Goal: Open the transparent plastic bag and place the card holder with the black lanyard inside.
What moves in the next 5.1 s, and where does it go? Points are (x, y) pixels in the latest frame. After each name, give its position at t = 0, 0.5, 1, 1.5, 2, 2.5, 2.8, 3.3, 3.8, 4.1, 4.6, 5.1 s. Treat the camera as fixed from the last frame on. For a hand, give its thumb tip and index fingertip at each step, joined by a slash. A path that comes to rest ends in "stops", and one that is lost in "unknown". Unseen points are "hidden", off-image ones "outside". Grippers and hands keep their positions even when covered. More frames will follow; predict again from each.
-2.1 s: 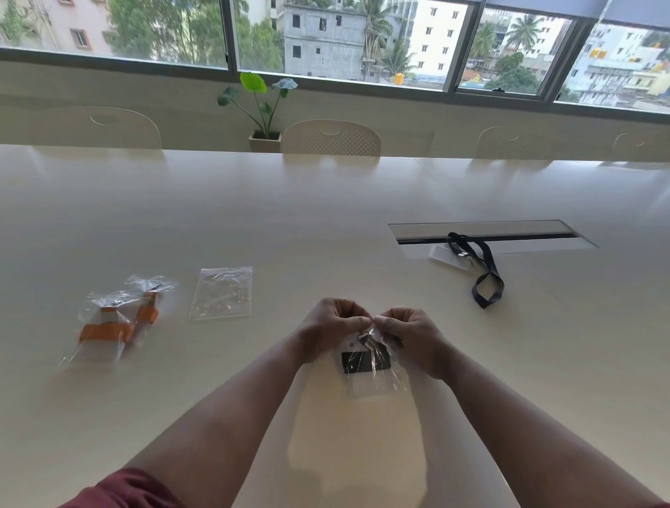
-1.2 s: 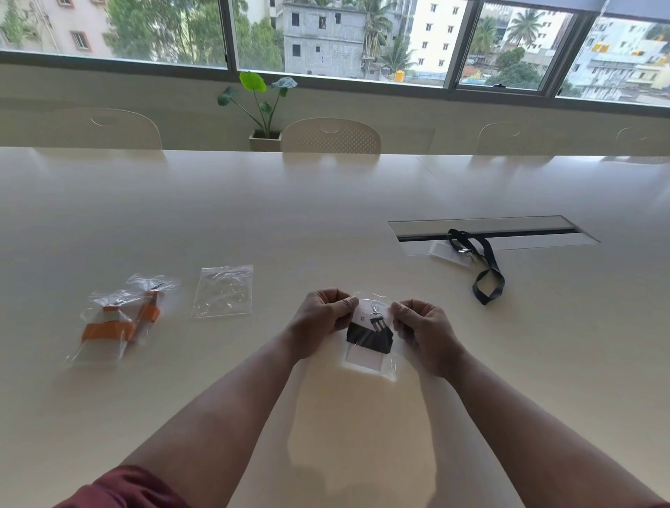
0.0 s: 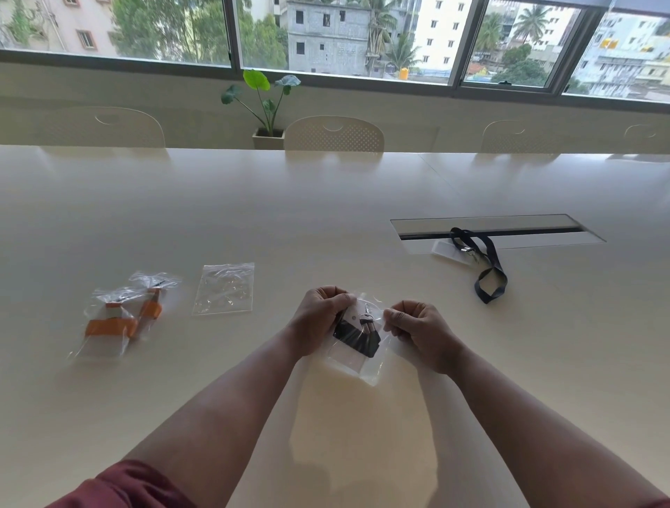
clear plastic bag containing card holder and black lanyard: (358, 338) (352, 339) (353, 336) (355, 338) (357, 340) (353, 339) (360, 334) (368, 339) (379, 345) (381, 347) (386, 350) (389, 352)
left hand: (354, 300)/(353, 305) (353, 304)/(351, 304) (356, 302)/(354, 304) (356, 301)/(354, 303) (361, 298)/(360, 308) (360, 311)/(354, 309) (356, 302)/(353, 303) (361, 308)/(359, 308) (381, 301)/(377, 302) (384, 309)/(376, 312) (384, 318)/(375, 318) (384, 313)/(381, 317)

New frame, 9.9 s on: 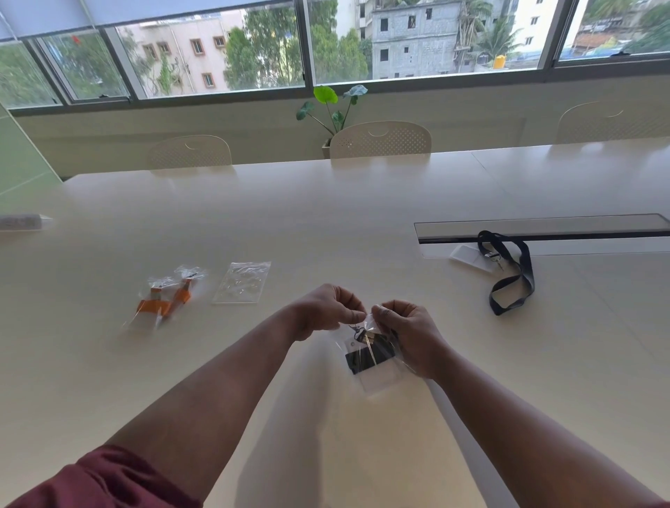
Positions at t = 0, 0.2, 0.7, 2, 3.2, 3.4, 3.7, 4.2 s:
left hand: (363, 318)/(363, 318) (361, 317)/(362, 318) (359, 317)/(358, 316) (366, 315)/(366, 321) (364, 319)/(356, 306) (366, 318)/(357, 308) (364, 310)/(361, 321) (351, 319)/(351, 322)

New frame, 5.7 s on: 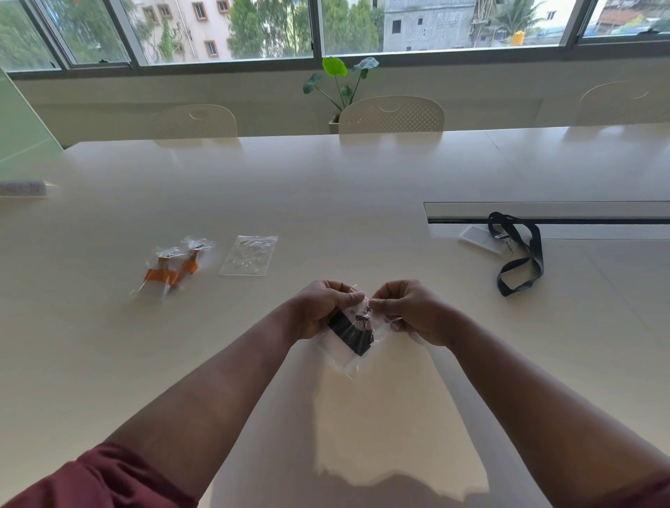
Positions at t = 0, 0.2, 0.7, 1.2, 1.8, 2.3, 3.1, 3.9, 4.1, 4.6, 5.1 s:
clear plastic bag containing card holder and black lanyard: (352, 333) (351, 333) (348, 334) (347, 334) (346, 340) (339, 339) (351, 337) (360, 327) (358, 325) (344, 311) (282, 299)
left hand: (363, 301)/(361, 303) (361, 301)/(359, 305) (366, 305)/(360, 304) (364, 300)/(361, 305) (362, 307)/(359, 307) (353, 306)/(349, 305) (353, 306)/(351, 307) (353, 292)/(351, 297) (351, 286)/(350, 293) (341, 302)/(340, 299) (277, 288)/(277, 283)
right hand: (369, 306)/(374, 309) (367, 303)/(372, 303) (368, 308)/(371, 308) (368, 315)/(373, 318) (369, 314)/(377, 323) (372, 327)/(380, 336) (383, 312)/(391, 325) (377, 295)/(382, 295) (375, 294)/(377, 294) (362, 277)/(364, 278) (301, 289)/(307, 272)

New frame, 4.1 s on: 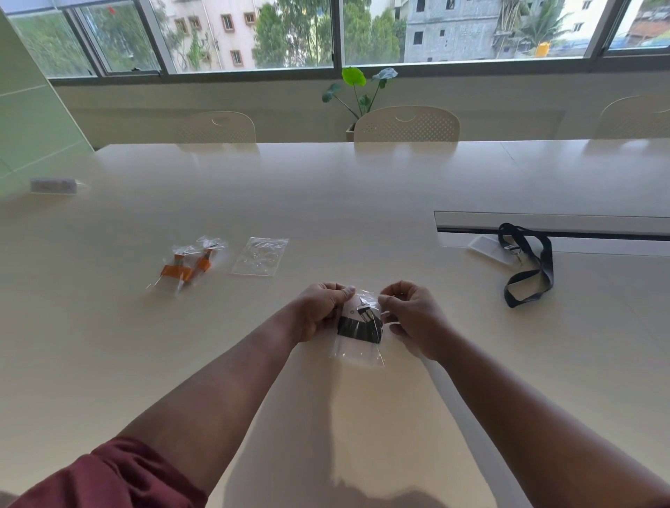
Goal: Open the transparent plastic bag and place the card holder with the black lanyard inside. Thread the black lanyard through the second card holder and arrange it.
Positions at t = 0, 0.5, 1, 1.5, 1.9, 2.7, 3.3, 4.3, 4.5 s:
clear plastic bag containing card holder and black lanyard: (360, 328) (347, 313) (292, 299) (187, 282) (158, 268) (164, 265) (158, 269) stops
left hand: (356, 289)/(355, 297) (345, 305)/(345, 302) (283, 288)/(284, 283) (183, 269)/(180, 265) (151, 257)/(146, 253) (148, 256)/(145, 253) (286, 270)/(289, 263) (469, 277)/(487, 259) (469, 272)/(480, 253)
right hand: (379, 298)/(381, 299) (366, 281)/(369, 283) (307, 290)/(314, 273) (197, 276)/(211, 260) (159, 266)/(170, 248) (176, 269)/(172, 268) (314, 273)/(310, 270) (507, 260)/(516, 238) (499, 256)/(496, 251)

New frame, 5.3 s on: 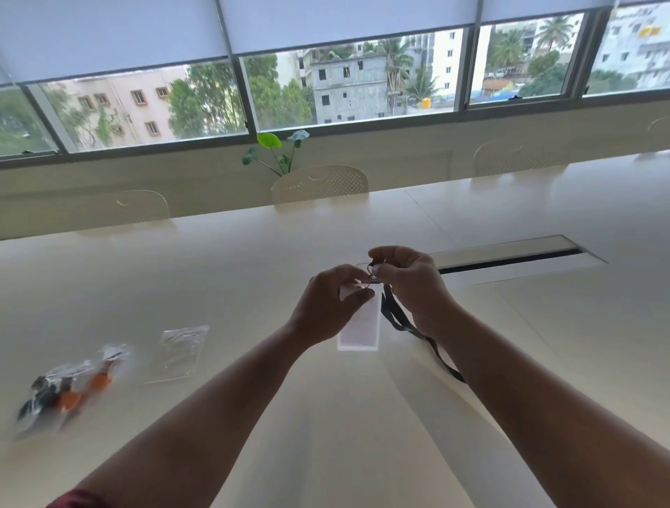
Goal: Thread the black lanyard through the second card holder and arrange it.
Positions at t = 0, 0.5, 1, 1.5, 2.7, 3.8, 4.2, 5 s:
clear card holder with black lanyard: (370, 312) (315, 314) (302, 314) (300, 321) (284, 324) (277, 341) (279, 349) (291, 321)
left hand: (368, 292)/(368, 279) (313, 306)/(321, 301) (290, 304)/(300, 298) (288, 305)/(300, 295) (269, 304)/(282, 296) (278, 334)/(274, 318) (280, 341)/(276, 325) (284, 310)/(277, 300)
right hand: (372, 268)/(370, 256) (347, 284)/(342, 276) (304, 305)/(313, 296) (297, 304)/(295, 316) (292, 331)/(299, 332) (298, 338)/(302, 312) (307, 314)/(296, 320) (300, 347)/(293, 343)

